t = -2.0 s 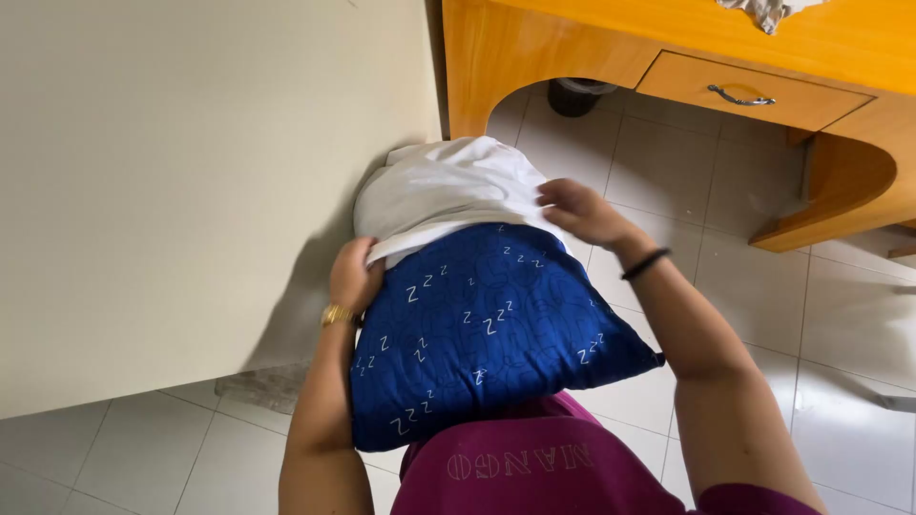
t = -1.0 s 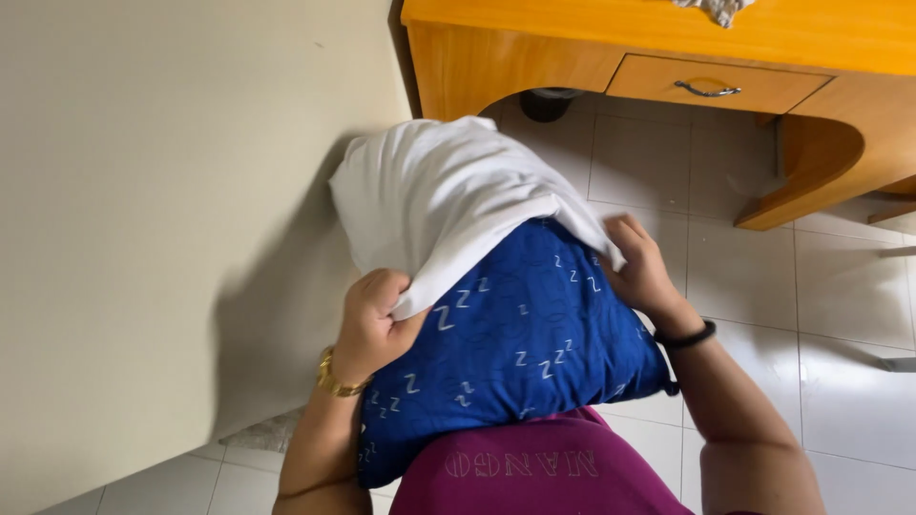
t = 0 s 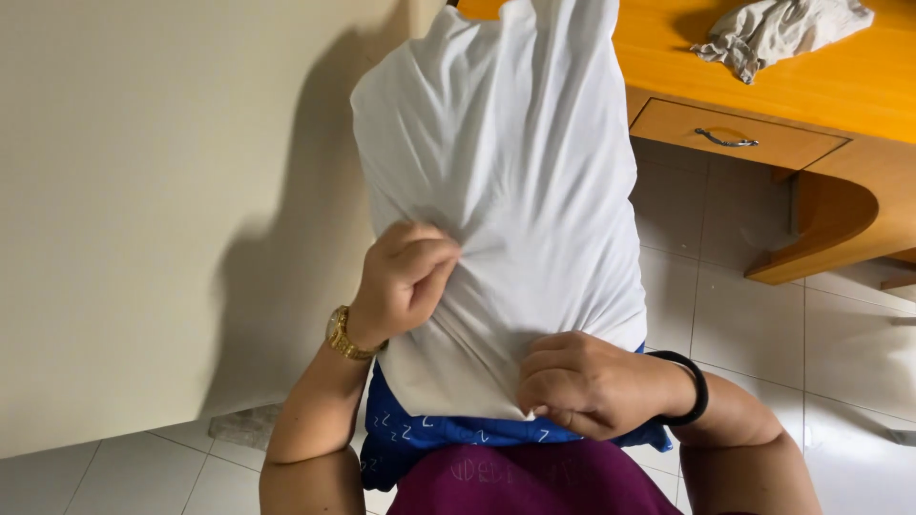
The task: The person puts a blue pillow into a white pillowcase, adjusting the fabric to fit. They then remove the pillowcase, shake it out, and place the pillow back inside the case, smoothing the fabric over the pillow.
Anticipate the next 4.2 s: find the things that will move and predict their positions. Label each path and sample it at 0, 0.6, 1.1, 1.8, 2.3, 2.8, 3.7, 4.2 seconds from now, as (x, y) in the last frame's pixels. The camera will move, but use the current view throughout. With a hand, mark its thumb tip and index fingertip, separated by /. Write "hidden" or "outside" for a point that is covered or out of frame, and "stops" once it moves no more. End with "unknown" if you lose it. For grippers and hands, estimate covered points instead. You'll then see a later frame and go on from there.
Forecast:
blue patterned pillow: (472, 431) (464, 429) (570, 438) (555, 431) (523, 416) (512, 422) (489, 389) (508, 390)
white pillowcase: (501, 215) (497, 223) (481, 223) (479, 222) (487, 209) (525, 206) (473, 214) (484, 208)
left hand: (442, 268)/(449, 259) (473, 220)/(484, 212) (508, 361)/(505, 367) (507, 367)/(504, 370) (477, 316)/(474, 318) (383, 189)/(391, 184) (360, 260)/(365, 257) (489, 307)/(476, 309)
right hand: (535, 410)/(536, 410) (520, 416)/(510, 410) (611, 164)/(598, 139) (578, 221)/(565, 213) (636, 280)/(623, 277) (676, 319)/(663, 327) (588, 269)/(567, 263) (570, 235)/(568, 219)

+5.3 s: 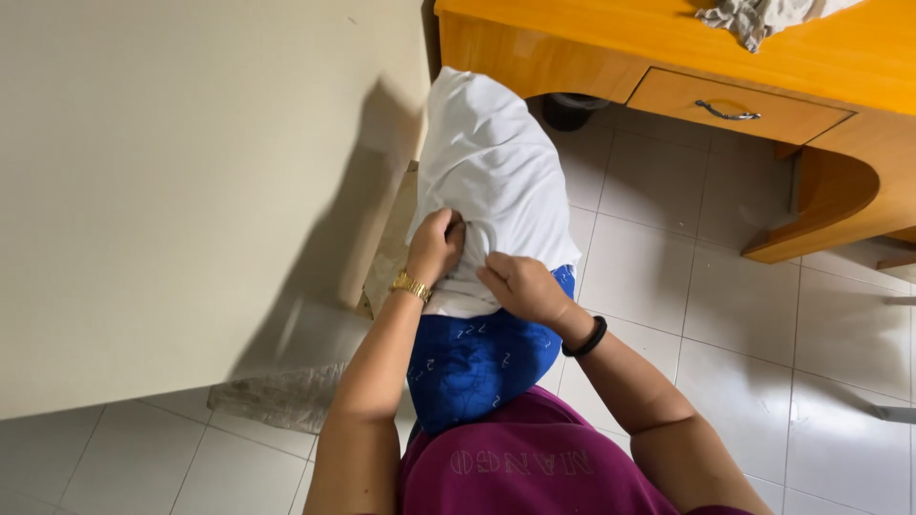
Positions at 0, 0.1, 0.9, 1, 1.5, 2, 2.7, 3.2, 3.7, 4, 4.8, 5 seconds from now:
blue patterned pillow: (479, 358) (482, 357) (484, 364) (480, 364) (482, 360) (476, 372) (488, 378) (475, 370) (503, 378) (475, 356) (461, 315) (464, 315)
white pillowcase: (494, 186) (495, 179) (468, 196) (465, 195) (477, 189) (468, 196) (444, 206) (472, 215) (487, 229) (509, 215) (501, 172) (510, 175)
left hand: (462, 226)/(459, 217) (458, 217)/(454, 210) (468, 270)/(470, 279) (451, 269)/(451, 280) (475, 259)/(471, 264) (487, 327)/(457, 332) (497, 327)/(467, 332) (472, 265)/(473, 233) (513, 340)/(513, 335) (400, 270)/(397, 248) (469, 275)/(457, 243) (483, 263)/(462, 224)
right hand: (479, 273)/(496, 280) (478, 273)/(494, 280) (532, 211)/(526, 199) (529, 212)/(524, 201) (532, 230)/(521, 224) (522, 301)/(522, 277) (487, 206)/(470, 194) (509, 264)/(494, 260) (601, 163)/(605, 146) (657, 149)/(652, 150) (522, 279)/(522, 253) (516, 279)/(509, 265)

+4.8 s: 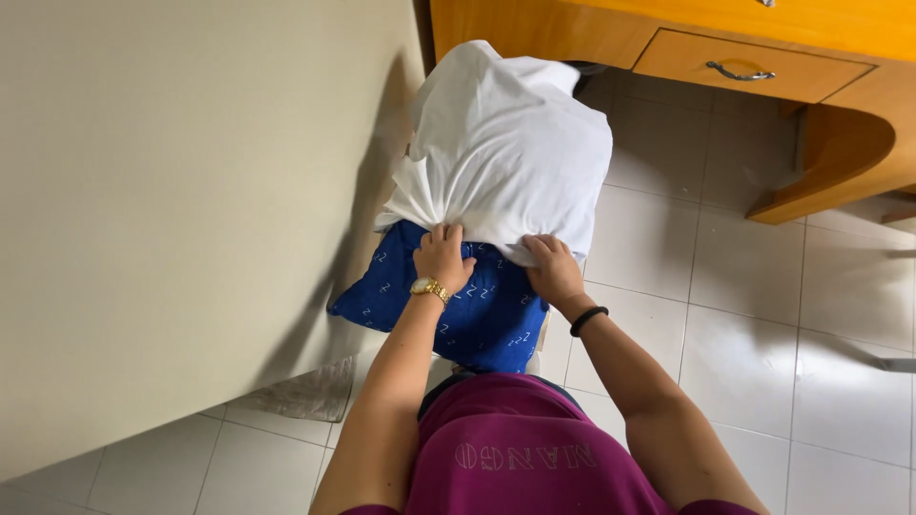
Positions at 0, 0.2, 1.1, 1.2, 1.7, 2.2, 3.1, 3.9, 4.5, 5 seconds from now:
blue patterned pillow: (465, 303) (467, 303) (361, 364) (361, 364) hidden hidden hidden hidden (572, 281) (583, 290)
white pillowcase: (501, 154) (510, 157) (492, 196) (485, 192) (451, 195) (444, 202) (395, 206) (442, 196) stops
left hand: (472, 262)/(458, 230) (485, 250)/(463, 211) (491, 406)/(508, 388) (498, 399)/(509, 383) (476, 372)/(481, 314) (461, 170)/(452, 189) (512, 257)/(493, 261) (497, 273)/(476, 265) (425, 228)/(422, 228) (419, 234)/(415, 236)
right hand: (526, 265)/(526, 238) (520, 265)/(512, 251) (637, 160)/(627, 151) (631, 142)/(603, 133) (574, 217)/(572, 200) (519, 263)/(541, 212) (523, 188)/(512, 177) (563, 115)/(554, 107) (564, 186)/(564, 176) (608, 211)/(613, 221)

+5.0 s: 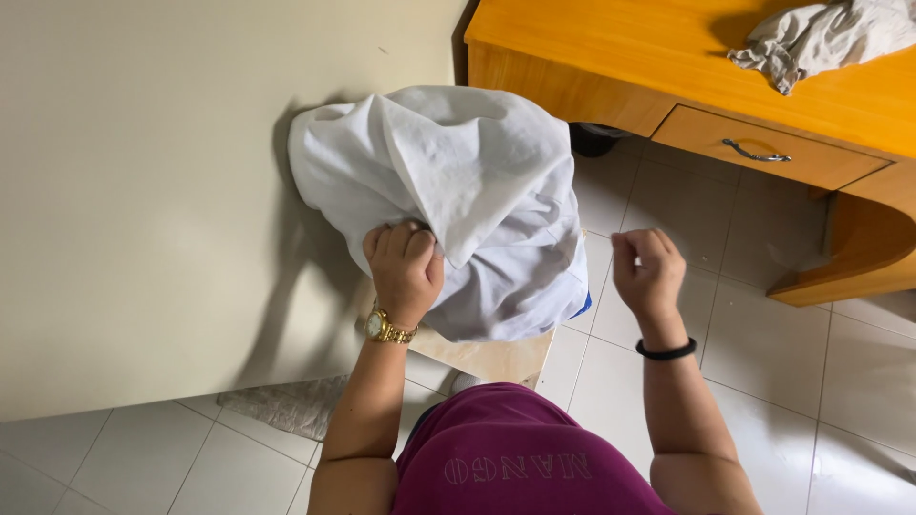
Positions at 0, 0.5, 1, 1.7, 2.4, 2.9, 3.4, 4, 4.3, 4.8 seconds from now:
blue patterned pillow: (584, 305) hidden hidden hidden (578, 301) (573, 299) (586, 302) (578, 305) (578, 322) (577, 349)
white pillowcase: (458, 205) (473, 208) (497, 209) (533, 194) (497, 172) (492, 162) (499, 212) (511, 207) (534, 196) (532, 235)
left hand: (435, 239)/(431, 240) (470, 259)/(458, 262) (379, 171)/(340, 127) (358, 53)/(374, 61) (494, 196)/(494, 195) (532, 223)/(523, 228) (544, 327)/(535, 327) (522, 332)/(520, 330) (445, 269)/(417, 244) (426, 276)/(397, 230)
right hand: (613, 236)/(617, 247) (623, 222)/(630, 231) (625, 263)/(620, 263) (784, 180)/(789, 172) (589, 213)/(587, 216) (582, 215)/(579, 219) (587, 216)/(588, 199) (608, 186)/(620, 175) (619, 187)/(625, 175) (626, 203)/(625, 194)

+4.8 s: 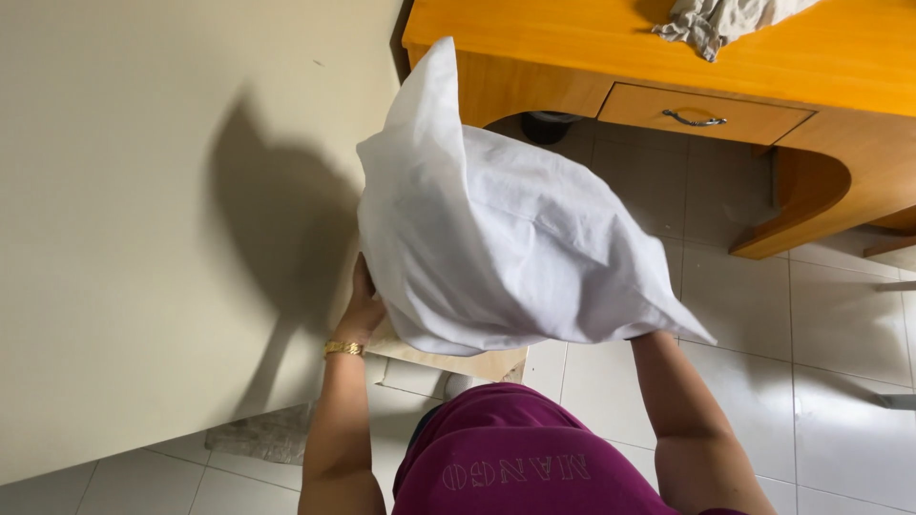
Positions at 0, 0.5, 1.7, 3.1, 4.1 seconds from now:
blue patterned pillow: (557, 343) (560, 367) (496, 402) (661, 490) (679, 474)
white pillowcase: (501, 236) (502, 186) (468, 275) (610, 394) outside
left hand: (402, 289)/(369, 246) (396, 239)/(400, 244) (396, 384)/(390, 350) (565, 419)/(572, 414) (540, 390)/(525, 354)
right hand: (588, 195)/(586, 186) (581, 203)/(571, 195) (548, 319)/(539, 317) outside outside

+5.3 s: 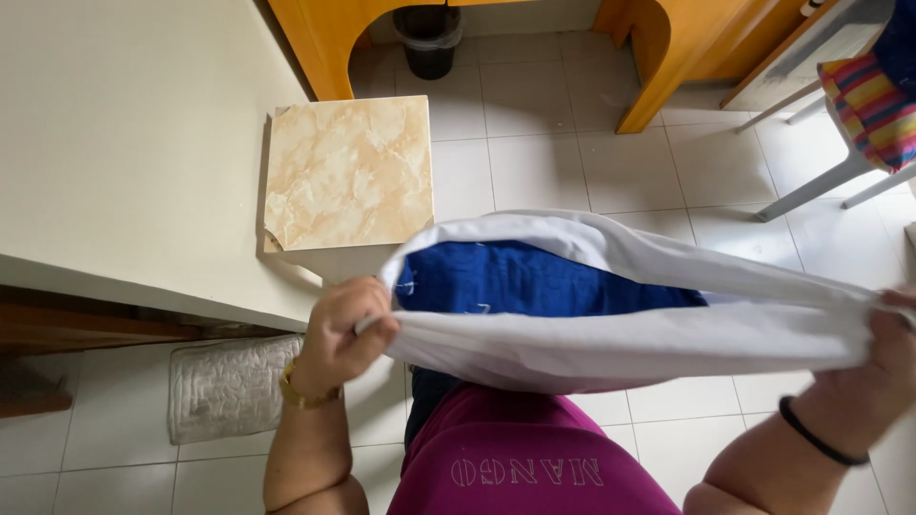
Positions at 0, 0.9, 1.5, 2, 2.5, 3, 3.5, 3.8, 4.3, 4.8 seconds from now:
blue patterned pillow: (515, 280) (479, 292) (573, 262) (590, 273) (486, 183) (380, 221) (296, 251) (262, 196) (196, 255) (178, 273)
white pillowcase: (580, 340) (465, 342) (561, 320) (602, 347) (502, 279) (395, 222) (367, 291) (305, 276) (351, 277) (326, 290)
left hand: (397, 325)/(373, 338) (414, 340)/(426, 346) (425, 360)/(392, 372) (489, 328)/(450, 325) (276, 202)/(245, 184) (182, 228)/(175, 210) (163, 299)/(146, 275) (163, 218)/(151, 217) (147, 305)/(134, 320) (62, 267)/(94, 243)
right hand: (871, 306)/(855, 313) (513, 375)/(495, 360) (711, 242)/(726, 243) (818, 304)/(790, 282) unknown

